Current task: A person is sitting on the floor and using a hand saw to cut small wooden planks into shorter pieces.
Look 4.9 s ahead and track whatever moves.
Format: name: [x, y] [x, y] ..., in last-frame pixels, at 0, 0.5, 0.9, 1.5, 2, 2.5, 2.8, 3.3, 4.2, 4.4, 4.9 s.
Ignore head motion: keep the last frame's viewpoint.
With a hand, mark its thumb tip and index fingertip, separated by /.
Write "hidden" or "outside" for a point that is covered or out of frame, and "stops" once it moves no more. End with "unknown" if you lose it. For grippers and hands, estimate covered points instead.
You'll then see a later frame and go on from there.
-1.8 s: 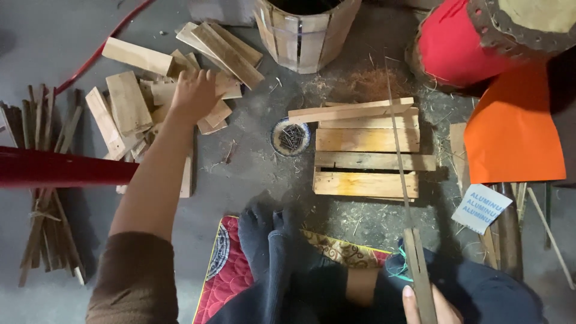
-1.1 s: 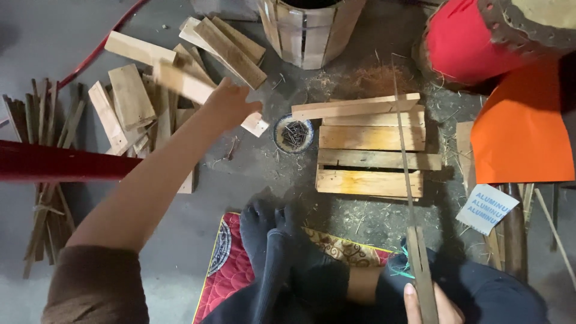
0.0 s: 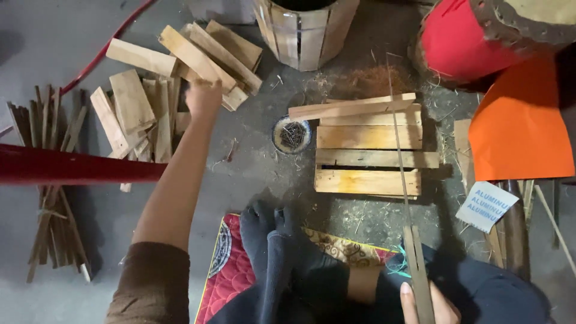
hand saw with wooden handle: [406, 200] [407, 200] [409, 200] [394, 197] [433, 224] [437, 225] [435, 226] [418, 233] [404, 216] [403, 214] [409, 217]
long wooden plank with nail holes: [352, 106] [352, 106] [352, 106] [352, 106] [352, 106] [352, 106] [352, 106] [352, 106] [346, 131] [349, 131] [358, 125]
yellow-stained short wooden plank: [198, 59] [204, 85] stops
left hand: [218, 83]/[203, 78] [268, 74]/[243, 47] [254, 85]/[242, 46] [221, 223]/[233, 210] [178, 273]/[229, 281] [272, 230]/[294, 210] [335, 199]/[338, 175] [363, 152]/[358, 132] [370, 129]/[367, 124] [377, 127]/[370, 123] [383, 123]/[380, 117]
right hand: [405, 290]/[411, 278] [406, 287]/[414, 277] [407, 288]/[412, 281] [396, 285]/[399, 277] [422, 300]/[428, 316] [425, 296]/[428, 294] [424, 301]/[425, 300] [413, 312]/[413, 308] [418, 320]/[420, 302] [410, 313]/[411, 302] [409, 314]/[414, 307]

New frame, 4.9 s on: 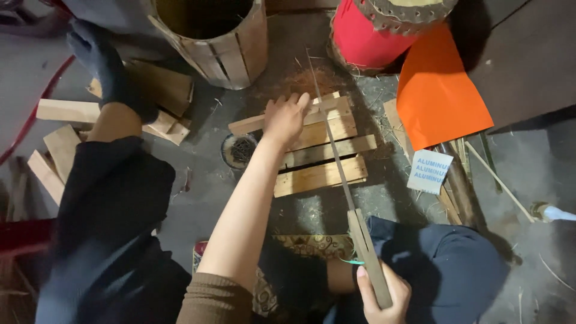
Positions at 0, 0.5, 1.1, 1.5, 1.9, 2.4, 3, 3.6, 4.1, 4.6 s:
hand saw with wooden handle: [344, 183] [344, 170] [347, 175] [344, 165] [354, 156] [352, 159] [345, 159] [342, 157] [342, 159] [338, 146]
right hand: [361, 271]/[365, 262] [363, 259]/[364, 255] [372, 270]/[375, 259] [369, 252]/[370, 242] [380, 251]/[376, 258] [374, 254]/[369, 251] [364, 247]/[361, 245] [363, 246]/[364, 240] [365, 245]/[359, 250] [350, 240]/[355, 241]

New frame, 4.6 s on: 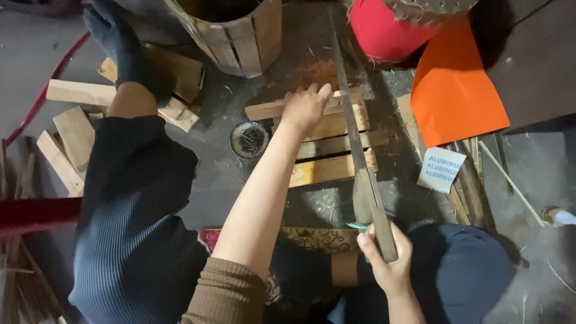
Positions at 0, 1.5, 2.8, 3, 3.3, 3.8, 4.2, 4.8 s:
left hand: [324, 102]/[321, 97] [320, 105]/[322, 97] [321, 102]/[323, 96] [323, 100]/[323, 95] [322, 101]/[323, 95] [320, 103]/[322, 95] [321, 101]/[321, 95] [312, 121]/[319, 99]
right hand: [363, 239]/[368, 241] [367, 234]/[364, 232] [372, 234]/[370, 236] [374, 240]/[371, 242] [374, 231]/[374, 244] [376, 228]/[376, 239] [367, 225]/[367, 232] [375, 224]/[377, 238]

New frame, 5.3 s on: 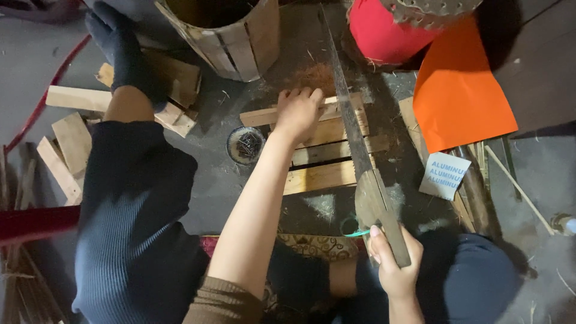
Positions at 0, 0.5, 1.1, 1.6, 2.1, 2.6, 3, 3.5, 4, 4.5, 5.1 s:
hand saw with wooden handle: [356, 144] [356, 150] [353, 153] [353, 148] [356, 166] [370, 170] [368, 175] [369, 175] [372, 182] [356, 179] [355, 181]
left hand: [319, 111]/[316, 102] [314, 122]/[314, 106] [308, 133]/[315, 104] [316, 115]/[315, 104] [305, 138]/[316, 106] [314, 116]/[316, 104] [315, 122]/[318, 105] [324, 107]/[318, 100] [326, 100]/[315, 99] [313, 95]/[307, 104] [312, 92]/[306, 103]
right hand: [375, 234]/[375, 244] [372, 244]/[372, 257] [370, 244]/[368, 245] [369, 240]/[367, 249] [370, 258]/[369, 267] [386, 268]/[383, 280] [386, 271]/[381, 277] [387, 274]/[383, 273] [386, 280]/[383, 280] [374, 273]/[373, 266] [373, 279]/[375, 269]

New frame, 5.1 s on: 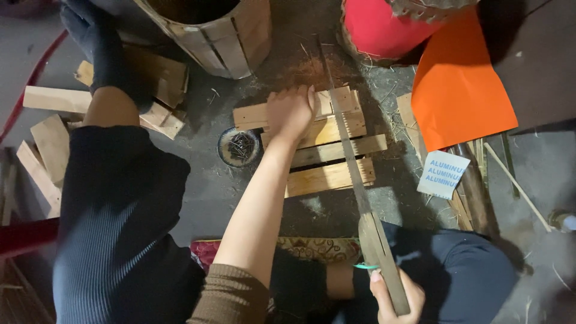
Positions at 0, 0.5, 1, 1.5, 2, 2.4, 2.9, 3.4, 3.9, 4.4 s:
hand saw with wooden handle: [356, 177] [355, 175] [356, 177] [346, 153] [343, 143] [344, 141] [344, 150] [349, 166] [343, 163] [344, 166]
right hand: [374, 277]/[377, 267] [377, 277]/[378, 267] [378, 281]/[377, 269] [361, 250]/[361, 242] [356, 237]/[354, 239] [355, 234]/[353, 238] [353, 245]/[353, 245] [359, 257]/[359, 257] [348, 256]/[350, 250] [350, 259]/[350, 258]

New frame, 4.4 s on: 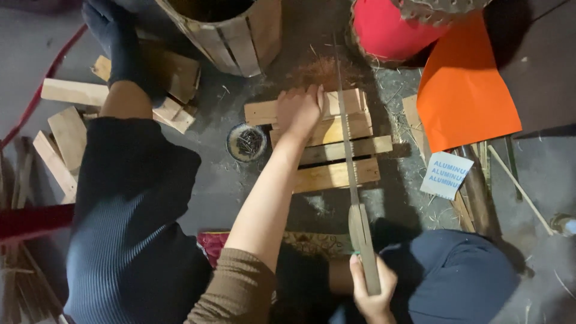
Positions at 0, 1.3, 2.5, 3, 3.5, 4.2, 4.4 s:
hand saw with wooden handle: [350, 167] [357, 135] [345, 121] [346, 115] [345, 115] [350, 150] [343, 105]
left hand: [319, 87]/[313, 94] [320, 88]/[312, 91] [314, 86]/[309, 103] stops
right hand: [354, 258]/[355, 257] [369, 234]/[367, 240] [355, 220]/[355, 228] [352, 209]/[355, 230] [351, 204]/[352, 226] [357, 246]/[358, 248] [351, 197]/[352, 201]

